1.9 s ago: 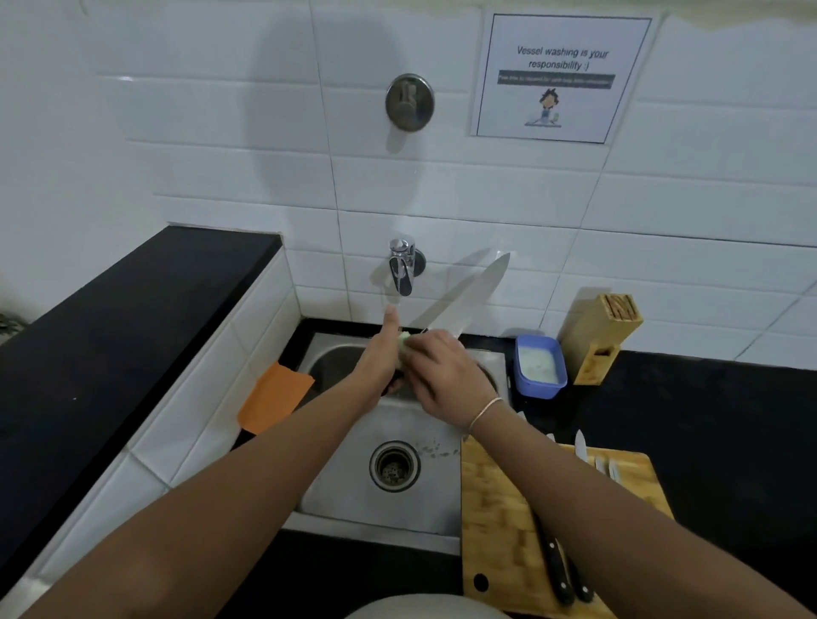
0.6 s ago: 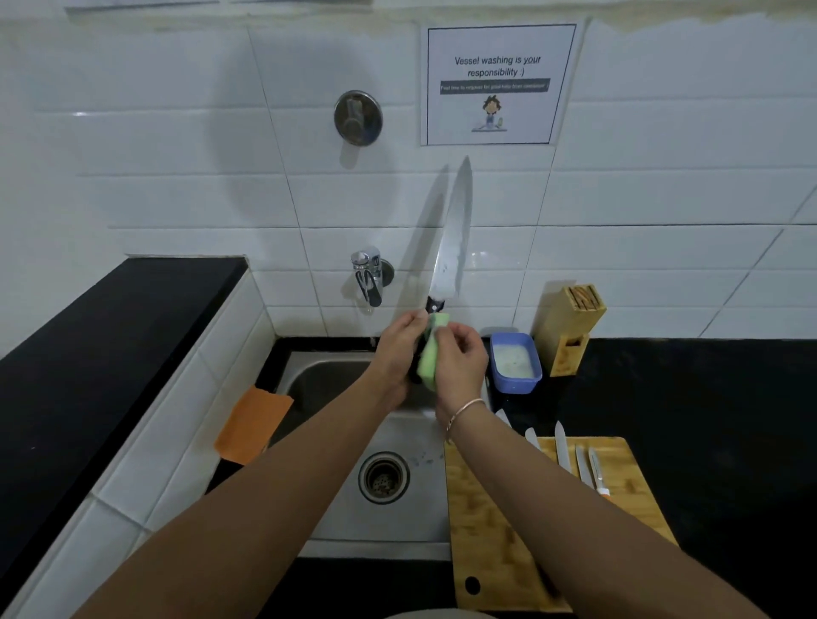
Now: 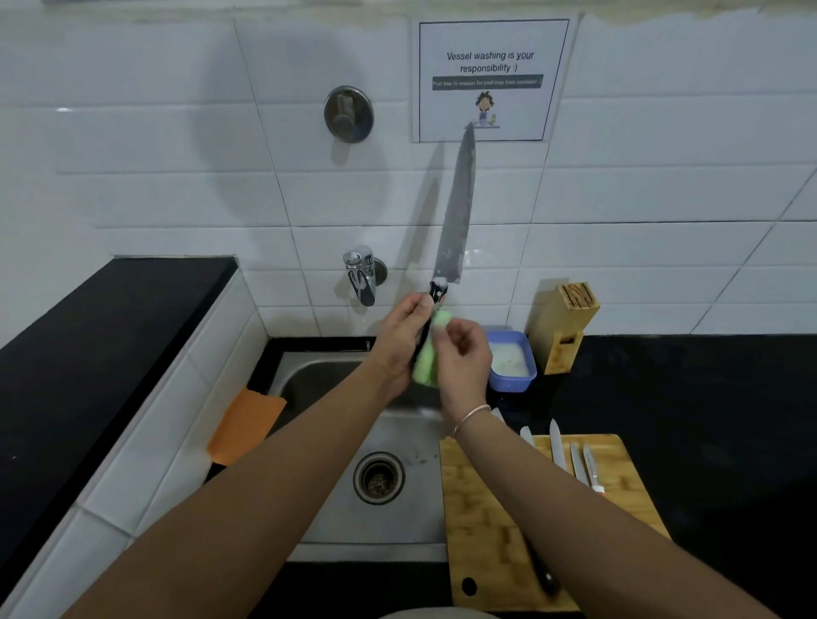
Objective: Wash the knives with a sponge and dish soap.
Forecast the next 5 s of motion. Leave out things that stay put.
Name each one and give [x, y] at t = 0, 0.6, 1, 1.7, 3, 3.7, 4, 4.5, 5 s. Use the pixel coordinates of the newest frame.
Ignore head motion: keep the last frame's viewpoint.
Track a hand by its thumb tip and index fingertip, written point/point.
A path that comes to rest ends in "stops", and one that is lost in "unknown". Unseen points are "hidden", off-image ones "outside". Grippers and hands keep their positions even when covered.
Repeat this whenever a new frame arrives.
large pointed chef's knife with black handle: [448, 262] [428, 256] [455, 290] [421, 293] [442, 289] [434, 339] [461, 380] [471, 490] [487, 488]
light green sponge: [430, 350] [425, 355] [449, 321] [434, 379] [436, 383] [495, 427] [540, 414] [526, 420] [533, 425]
left hand: [431, 304]/[441, 306] [444, 309]/[435, 302] [436, 315]/[450, 323] [422, 325]/[441, 333] [447, 335]/[436, 335] [466, 384]/[461, 380] [480, 425]/[479, 413] [483, 533]/[471, 517] [507, 500]/[499, 498]
right hand: [437, 328]/[443, 329] [424, 365]/[425, 354] [440, 325]/[438, 322] [429, 382]/[431, 383] [440, 395]/[438, 384] [491, 430]/[492, 419] [533, 411]/[534, 405] [513, 420]/[512, 411] [523, 415]/[524, 410]

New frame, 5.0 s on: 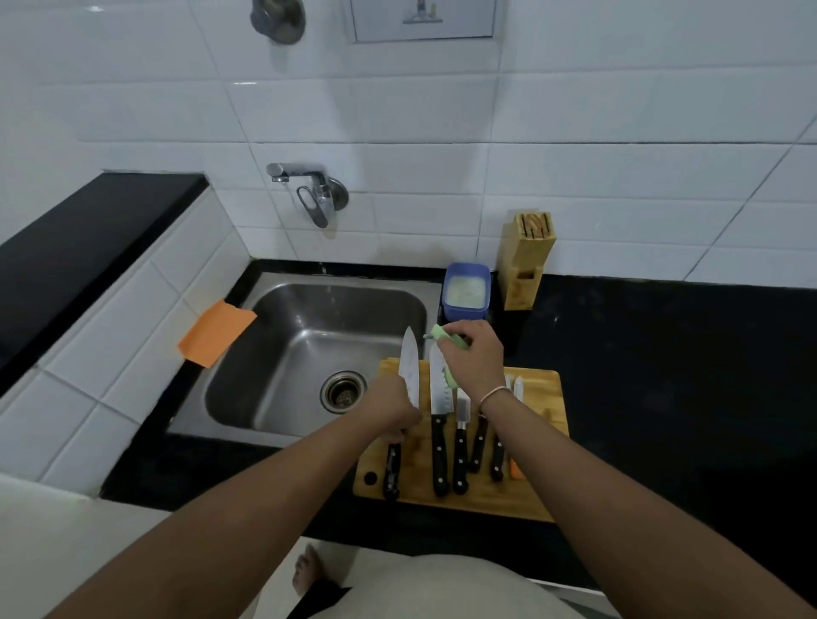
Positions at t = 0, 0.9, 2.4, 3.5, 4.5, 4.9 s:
broad santoku knife with black handle: [439, 413] [415, 371] [270, 233] [296, 314] [272, 313] [260, 320]
light green sponge: [447, 347] [438, 315] [365, 276] [343, 304] [285, 305] [286, 309]
left hand: [416, 412]/[408, 410] [426, 395]/[416, 397] [306, 231]/[308, 239] [317, 344]/[320, 349] [288, 347]/[284, 349] [277, 356]/[272, 357]
right hand: [438, 337]/[441, 333] [431, 295]/[435, 295] [361, 259]/[364, 258] [337, 289]/[334, 286] [295, 317]/[289, 315] [303, 316]/[297, 312]

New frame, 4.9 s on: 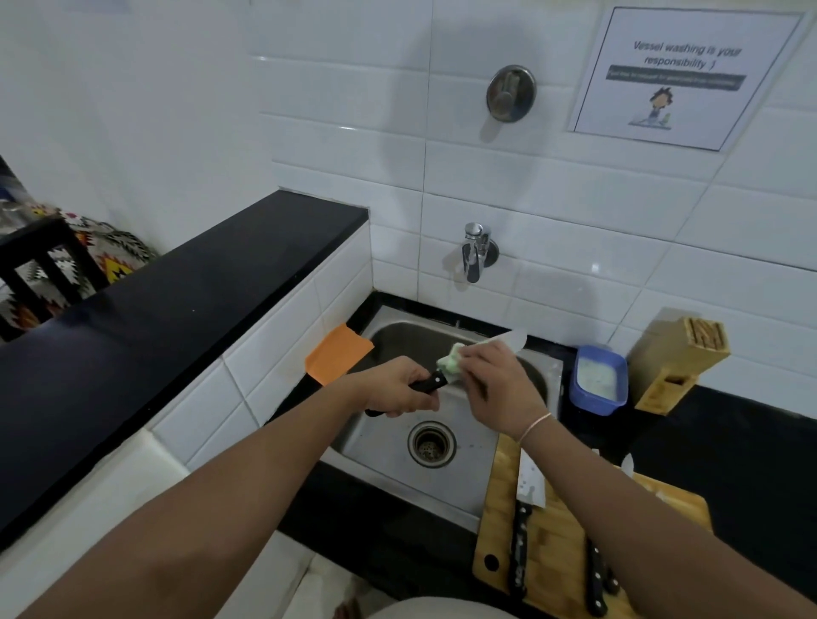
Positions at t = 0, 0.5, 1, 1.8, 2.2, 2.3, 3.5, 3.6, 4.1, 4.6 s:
broad santoku knife with black handle: [449, 371] [441, 374] [443, 371] [447, 358] [458, 356] [458, 353] [470, 347] [474, 347] [489, 351] [513, 327]
light green sponge: [452, 361] [485, 344] [488, 340] [540, 308] [466, 344] [490, 332] [515, 321] [521, 317] [535, 319] [505, 332]
left hand: [435, 406]/[430, 406] [421, 409]/[418, 410] [422, 409]/[420, 411] [431, 359]/[419, 384] [441, 367]/[428, 359] [440, 364]/[430, 359] [448, 363]/[438, 361] [452, 365]/[440, 365] [467, 358]/[457, 373] [477, 306]/[496, 350]
right hand: [467, 372]/[462, 367] [490, 355]/[487, 346] [497, 353]/[492, 342] [550, 293]/[546, 294] [472, 351]/[466, 347] [496, 339]/[492, 334] [522, 334]/[519, 323] [528, 329]/[525, 320] [542, 326]/[539, 322] [511, 344]/[506, 339]

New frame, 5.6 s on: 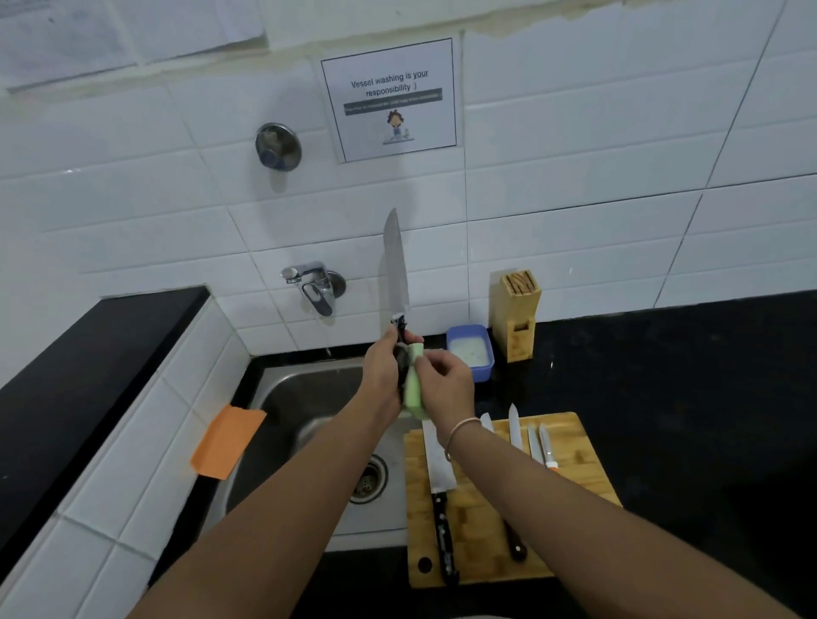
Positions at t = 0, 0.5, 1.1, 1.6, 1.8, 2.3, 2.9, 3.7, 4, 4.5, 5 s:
broad santoku knife with black handle: [398, 304] [419, 328] [403, 315] [429, 333] [413, 335] [434, 381] [455, 471] [453, 479] stops
narrow bread knife with black handle: [513, 534] [513, 534] [513, 534] [513, 534] [513, 534] [513, 534] [513, 534] [549, 481] [546, 471] [331, 344] [281, 307]
light green sponge: [414, 379] [436, 358] [439, 398] [437, 361] [434, 385] [499, 393] [492, 417] [514, 421] [507, 410] [403, 360] [386, 354]
left hand: [393, 329]/[416, 345] [416, 346]/[446, 362] [405, 331]/[419, 340] [436, 354]/[458, 358] [415, 345]/[438, 355] [449, 398]/[456, 408] [470, 501]/[454, 504] [515, 511]/[506, 520] [515, 506]/[500, 508] [363, 382]/[360, 388] [337, 359]/[335, 365]
right hand: [416, 359]/[412, 362] [441, 340]/[437, 340] [435, 375]/[433, 382] [436, 362]/[434, 360] [429, 385]/[425, 383] [490, 392]/[493, 383] [490, 403]/[492, 398] [508, 404]/[512, 399] [502, 393]/[506, 388] [401, 341]/[405, 341] [384, 339]/[389, 335]

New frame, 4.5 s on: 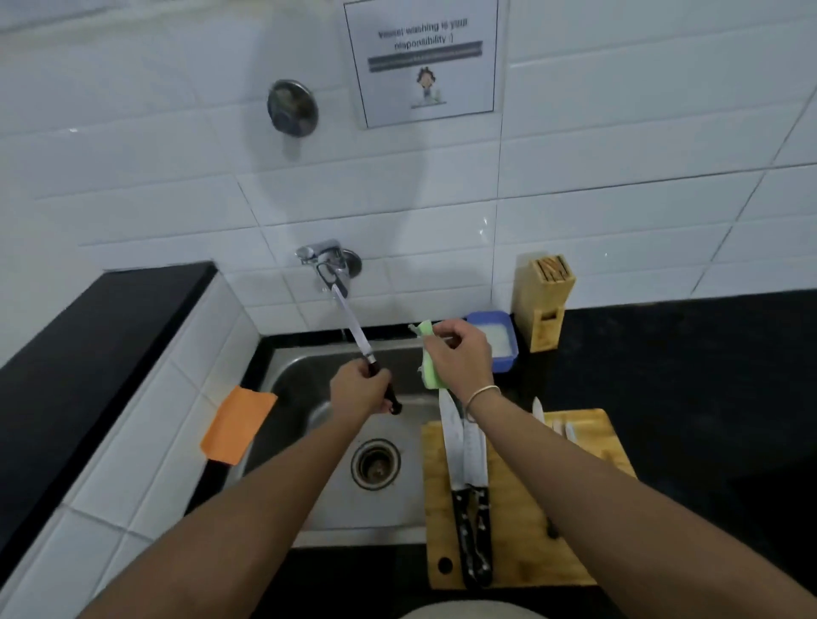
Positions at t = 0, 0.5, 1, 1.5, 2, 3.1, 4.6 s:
narrow bread knife with black handle: [365, 348] [299, 297] [245, 310] [212, 313] [163, 391] [85, 399] [136, 367]
light green sponge: [429, 355] [409, 346] [388, 352] [383, 353] [377, 364] [314, 359] [311, 357]
left hand: [383, 374]/[379, 381] [353, 348]/[351, 354] [337, 329]/[346, 328] [336, 313]/[338, 317] [341, 398]/[357, 407] [306, 397]/[314, 396] [295, 319]/[318, 374]
right hand: [427, 335]/[431, 334] [406, 330]/[412, 326] [383, 333]/[388, 334] [380, 334]/[383, 334] [377, 344]/[378, 347] [326, 369]/[318, 363] [321, 365]/[317, 356]

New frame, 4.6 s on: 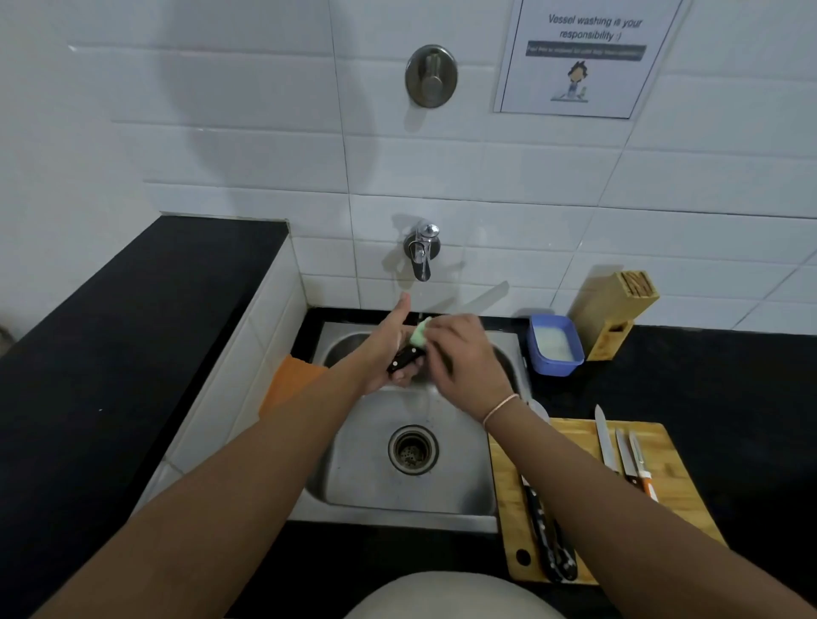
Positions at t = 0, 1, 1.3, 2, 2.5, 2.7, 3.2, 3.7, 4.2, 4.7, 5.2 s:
narrow bread knife with black handle: [444, 325] [476, 313] [476, 315] [482, 348] [532, 365] [538, 367] [542, 380] [559, 349] [534, 312] [527, 293] [549, 300]
light green sponge: [423, 334] [441, 337] [500, 302] [503, 338] [580, 332] [527, 360] [548, 375] [563, 371] [546, 394] [539, 371] [557, 343]
left hand: [409, 293]/[428, 353] [420, 283]/[459, 333] [456, 303]/[470, 343] [477, 369]/[462, 373] [515, 390]/[505, 396] [531, 393]/[522, 397] [519, 359]/[539, 402] [523, 350]/[553, 378] [520, 333]/[550, 347] [526, 310]/[536, 321] [541, 318]/[566, 330]
right hand: [432, 344]/[428, 334] [453, 352]/[449, 346] [506, 311]/[503, 306] [511, 345]/[505, 340] [582, 336]/[579, 331] [535, 374]/[525, 367] [550, 375]/[544, 368] [566, 378]/[560, 369] [542, 382]/[544, 376] [535, 356]/[542, 358] [552, 337]/[551, 326]

